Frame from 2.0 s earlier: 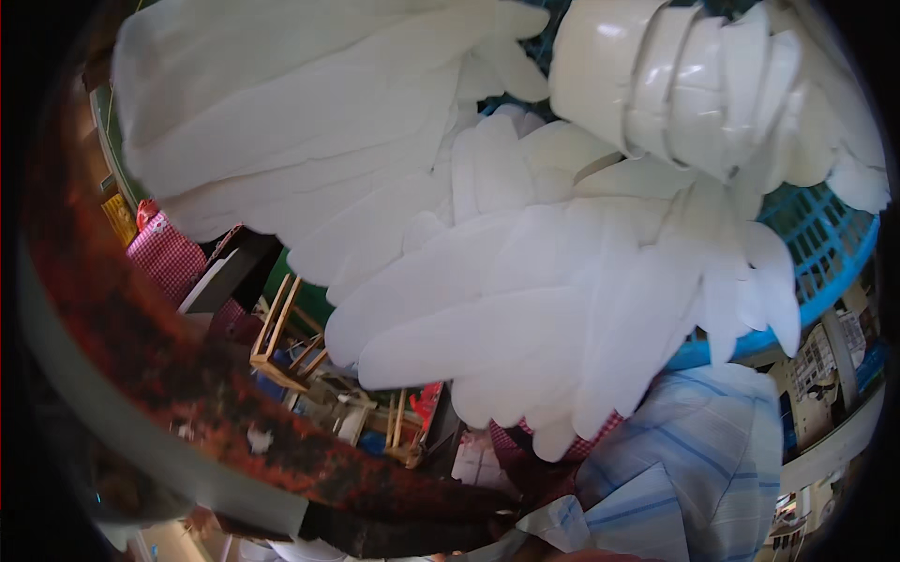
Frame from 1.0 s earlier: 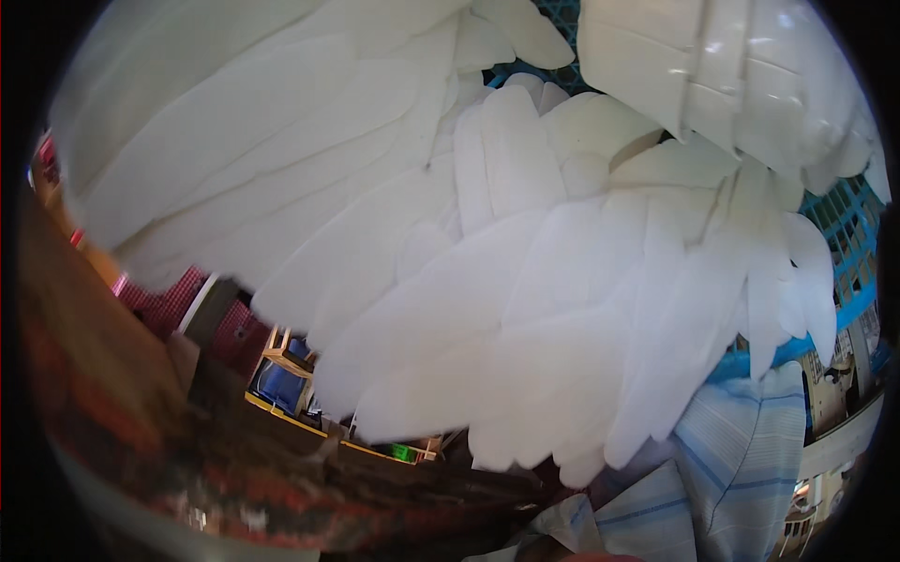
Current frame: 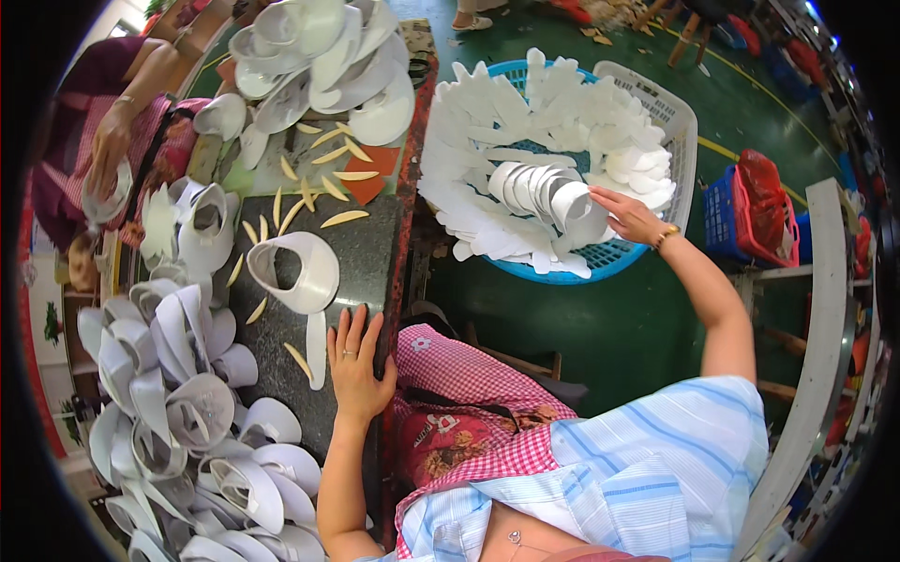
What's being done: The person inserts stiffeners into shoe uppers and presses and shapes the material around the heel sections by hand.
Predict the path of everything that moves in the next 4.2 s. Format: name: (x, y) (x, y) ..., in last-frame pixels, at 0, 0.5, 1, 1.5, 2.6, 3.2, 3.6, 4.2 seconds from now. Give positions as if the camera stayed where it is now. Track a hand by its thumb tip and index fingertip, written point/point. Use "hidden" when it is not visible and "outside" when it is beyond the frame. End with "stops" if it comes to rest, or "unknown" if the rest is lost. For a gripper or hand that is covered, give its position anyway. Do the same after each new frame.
white shoe upper: (295, 271) (295, 271) (303, 252) (248, 277) (263, 467) (337, 455) (345, 467) (366, 480)
curved white heel stiffener: (579, 211) (538, 215) hidden hidden hidden hidden hidden hidden
left hand: (384, 361)/(376, 316) (396, 363)/(377, 331) (407, 452)/(397, 441) (383, 468)/(362, 455) (271, 509)/(256, 484) (349, 483)/(337, 471) (373, 489)/(356, 486) (366, 502)/(361, 484)
right hand: (612, 219)/(589, 195) (512, 179)/(495, 175) (301, 303)/(277, 277) (272, 302)/(260, 291) (350, 412)/(347, 404) (366, 461)/(359, 458) (373, 493)/(377, 489) (396, 497)/(403, 491)

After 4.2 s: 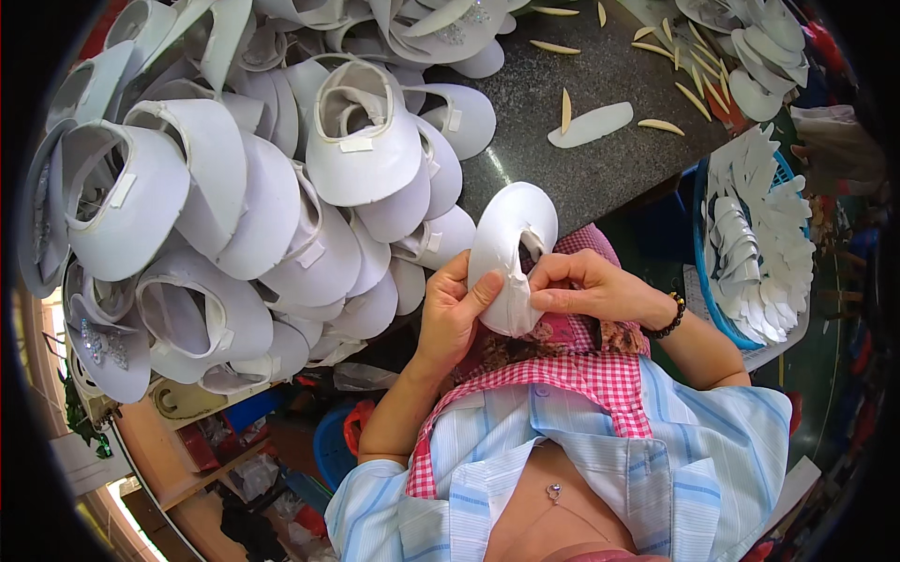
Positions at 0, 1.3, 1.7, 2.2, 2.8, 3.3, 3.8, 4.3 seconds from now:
white shoe upper: (510, 257) (516, 238) (521, 241) (513, 232) (491, 240) (486, 217) (494, 239) (521, 241)
left hand: (497, 276)/(506, 256) (509, 273)/(512, 236) (489, 240)/(496, 211) (500, 249)/(495, 202) (479, 254)/(491, 203) (430, 220)/(463, 169) (448, 224)/(462, 184) (467, 218)/(491, 177)
right hand: (539, 303)/(535, 305) (567, 263)/(566, 251) (562, 290)/(558, 272) (572, 286)/(576, 275) (536, 205)/(541, 205) (529, 231)/(514, 207) (576, 125)/(577, 129) (543, 242)/(533, 224)

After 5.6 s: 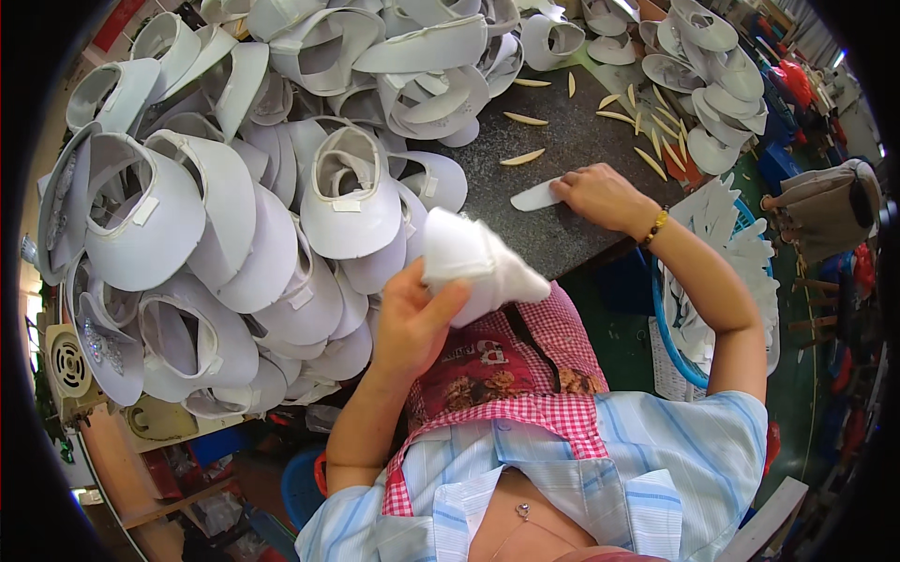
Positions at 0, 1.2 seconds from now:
flat white stiffener strip: (541, 195) (510, 237)
left hand: (459, 285)/(462, 242) (513, 287)/(527, 236)
right hand: (576, 206)/(567, 193) (535, 249)/(532, 219)

